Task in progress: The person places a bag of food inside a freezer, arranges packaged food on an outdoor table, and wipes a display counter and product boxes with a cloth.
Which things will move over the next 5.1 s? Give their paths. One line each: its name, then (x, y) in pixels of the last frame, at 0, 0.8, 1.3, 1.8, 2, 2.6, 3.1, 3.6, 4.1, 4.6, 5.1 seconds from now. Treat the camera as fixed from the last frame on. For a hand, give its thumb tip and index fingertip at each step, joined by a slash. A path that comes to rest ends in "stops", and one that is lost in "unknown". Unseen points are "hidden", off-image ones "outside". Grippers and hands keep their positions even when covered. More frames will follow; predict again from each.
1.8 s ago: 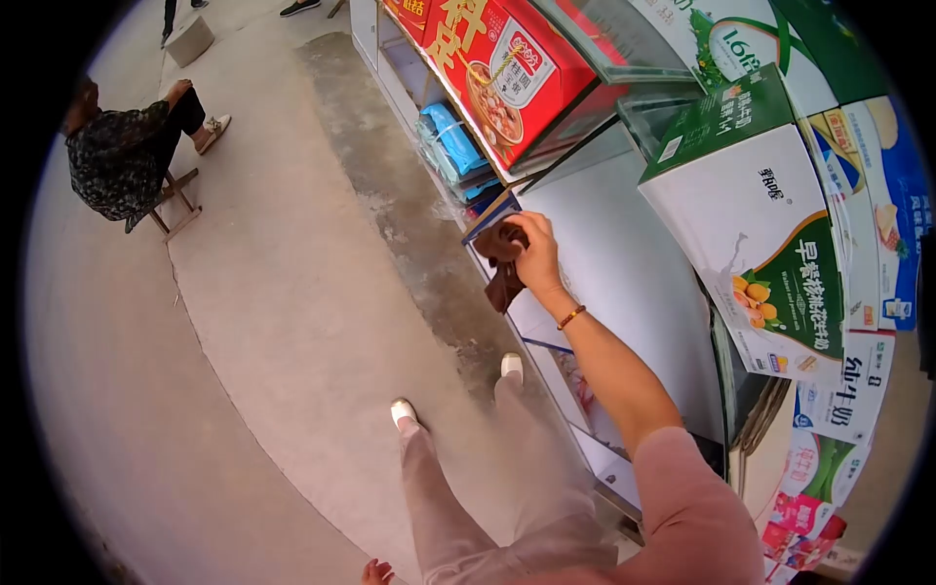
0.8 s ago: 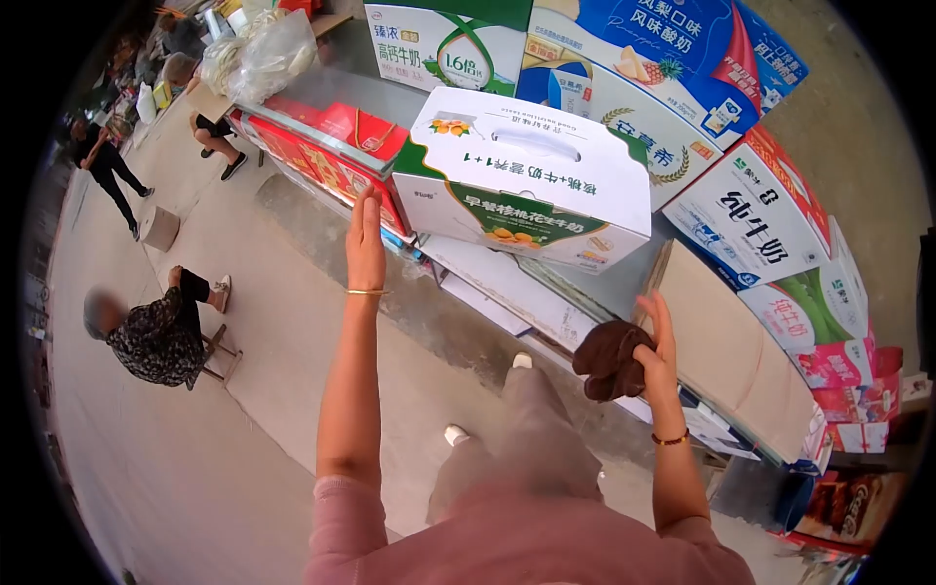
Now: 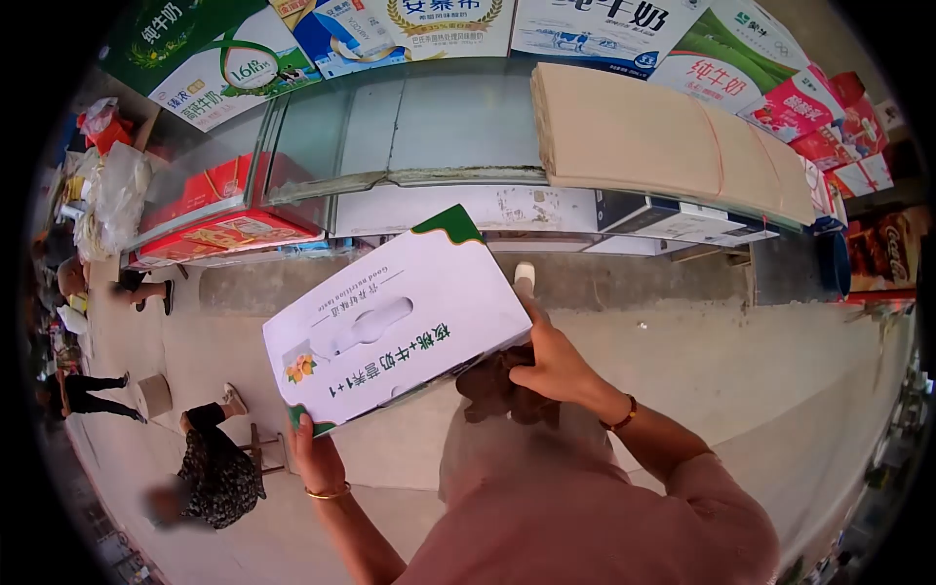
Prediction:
brown cloth: (505, 388) (572, 247) (648, 330) (698, 304) (706, 321) (758, 342) (708, 299) outside (288, 23) (313, 16) (244, 56)
white and green walnut milk box: (398, 322) (523, 216) stops
white milk box with navy end: (651, 218) (651, 218) (717, 222) (706, 218) (718, 240) (773, 336) (501, 110) (336, 28) (295, 59) (304, 51) (290, 51)
left hand: (302, 416)/(298, 387) (459, 199)/(446, 187) (677, 219)/(670, 191) (684, 215)/(680, 203) (698, 252)/(701, 244) (729, 318)/(739, 318) (399, 42)/(367, 48) (369, 47)/(361, 6) (354, 65)/(332, 29) (358, 69)/(341, 34) (343, 69)/(326, 30)
right hand: (515, 365)/(512, 292) (581, 239)/(603, 222) (663, 322)/(666, 306) (708, 294)/(702, 280) (716, 310)/(709, 297) (775, 337)/(758, 321) (732, 287)/(698, 267) outside (300, 13)/(267, 22) (347, 5)/(295, 6) (223, 49)/(229, 38)

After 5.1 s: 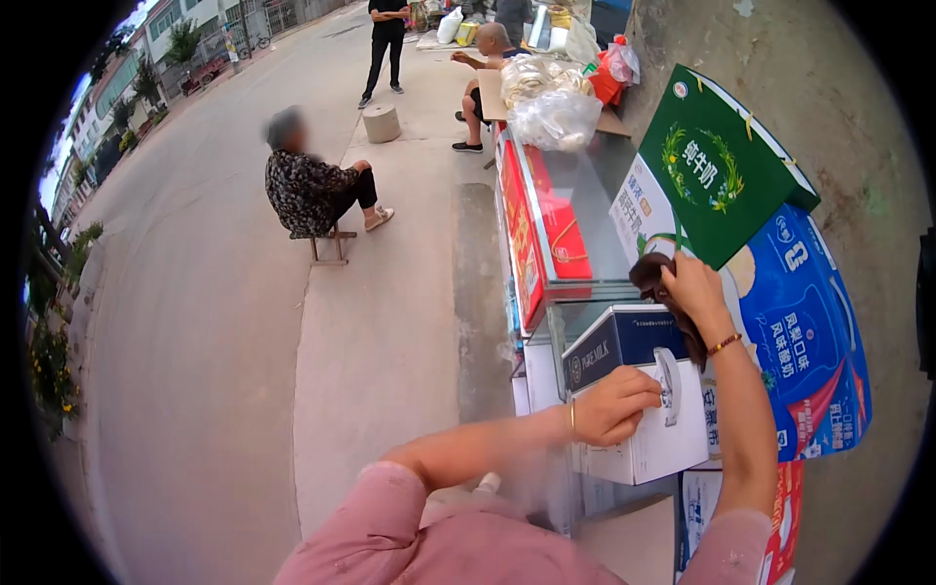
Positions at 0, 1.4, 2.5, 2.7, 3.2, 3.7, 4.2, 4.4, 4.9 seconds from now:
brown cloth: (661, 288) (664, 403) (646, 415) (629, 365) (566, 445) (569, 345) (677, 410) (685, 423) (625, 469)
white milk box with navy end: (636, 392) (639, 391) (636, 395) (637, 402) (634, 395) (640, 391) (642, 377) (645, 372) (640, 388)
left hand: (628, 413)/(655, 399) (646, 429)/(678, 410) (616, 449)/(661, 436) (616, 382)/(639, 363) (580, 477)/(593, 449) (585, 360)/(581, 335) (643, 456)/(662, 434) (664, 473)/(684, 455) (631, 475)/(658, 461)
right hand: (668, 268)/(678, 265) (707, 366)/(710, 343) (705, 364)/(708, 341) (700, 364)/(704, 341) (701, 361)/(701, 340) (705, 358)/(702, 340) (748, 363)/(717, 345) (747, 359)/(710, 346) (690, 364)/(696, 340)

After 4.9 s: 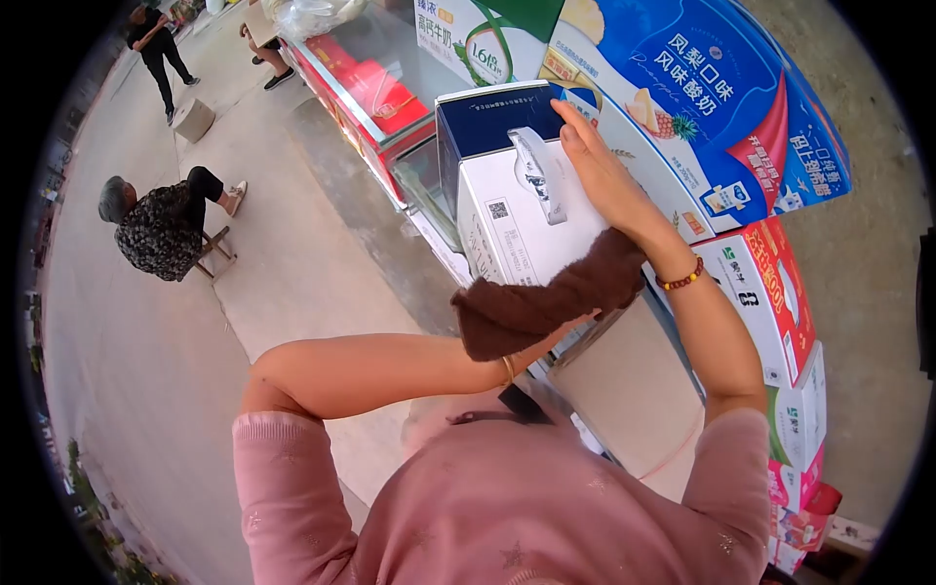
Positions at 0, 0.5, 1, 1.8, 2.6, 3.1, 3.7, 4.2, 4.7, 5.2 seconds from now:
brown cloth: (548, 304) (464, 323) (452, 225) (499, 129) (419, 230) (440, 359) (569, 439) (576, 435) (582, 432) (581, 471)
white milk box with navy end: (529, 197) (527, 190) (533, 197) (533, 224) (536, 249) (529, 230) stops
left hand: (560, 309)/(585, 278) (480, 334)/(487, 322) (477, 272)/(488, 227) (486, 135)/(518, 151) (409, 227)/(416, 210) (432, 330)/(450, 322) (526, 403)/(535, 374) (541, 365)/(543, 358) (552, 357)/(551, 357) (555, 382)/(539, 371)
right hand: (558, 141)/(558, 111) (548, 159)/(565, 118) (557, 157)/(562, 110) (530, 168)/(527, 137) (572, 198)/(569, 197) (475, 414)/(492, 383) (582, 429)/(584, 422) (587, 393)/(594, 390) (579, 414)/(589, 409) (577, 478)/(588, 470)

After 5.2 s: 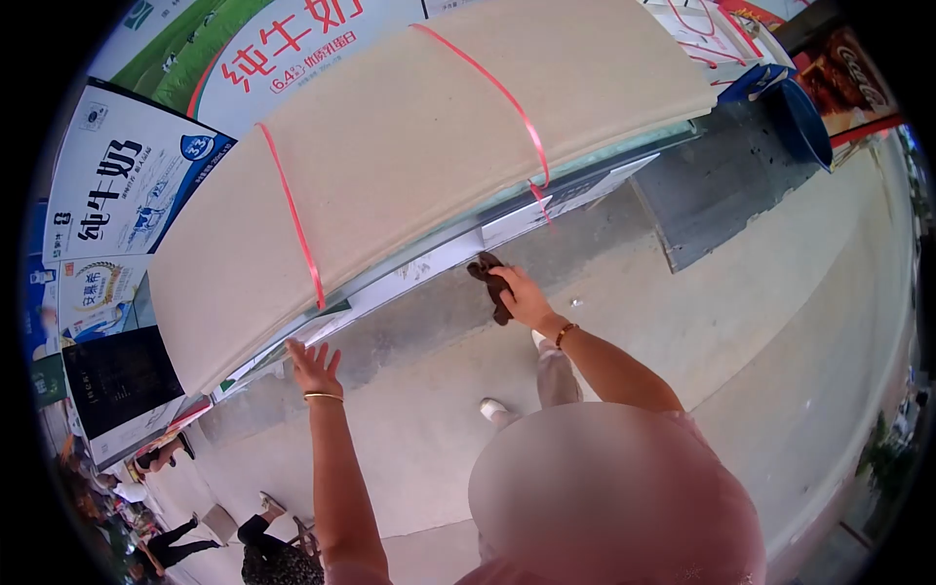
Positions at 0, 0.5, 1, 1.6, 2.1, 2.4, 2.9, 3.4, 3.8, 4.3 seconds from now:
brown cloth: (493, 285) (633, 212) (629, 249) (582, 386) (290, 560) (193, 549) (126, 486) (83, 487) (93, 474) (84, 435)
navy-topped milk box: (563, 202) (556, 215) (562, 262) (535, 311) (338, 465) (218, 469) (134, 397) (129, 386) (121, 369) (129, 379)
left hand: (289, 334)/(305, 335) (419, 179)/(429, 172) (433, 294)/(446, 281) (435, 407)/(449, 387) (293, 576)/(291, 561) (205, 570)/(200, 557) (102, 467)/(104, 453) (88, 472)/(87, 451) (97, 480)/(94, 457) (96, 471)/(87, 460)
right hand: (506, 292)/(495, 272) (640, 184)/(643, 153) (623, 213)/(627, 171) (576, 364)/(558, 304) (281, 560)/(242, 518) (186, 546)/(153, 514) (124, 486)/(103, 451) unknown

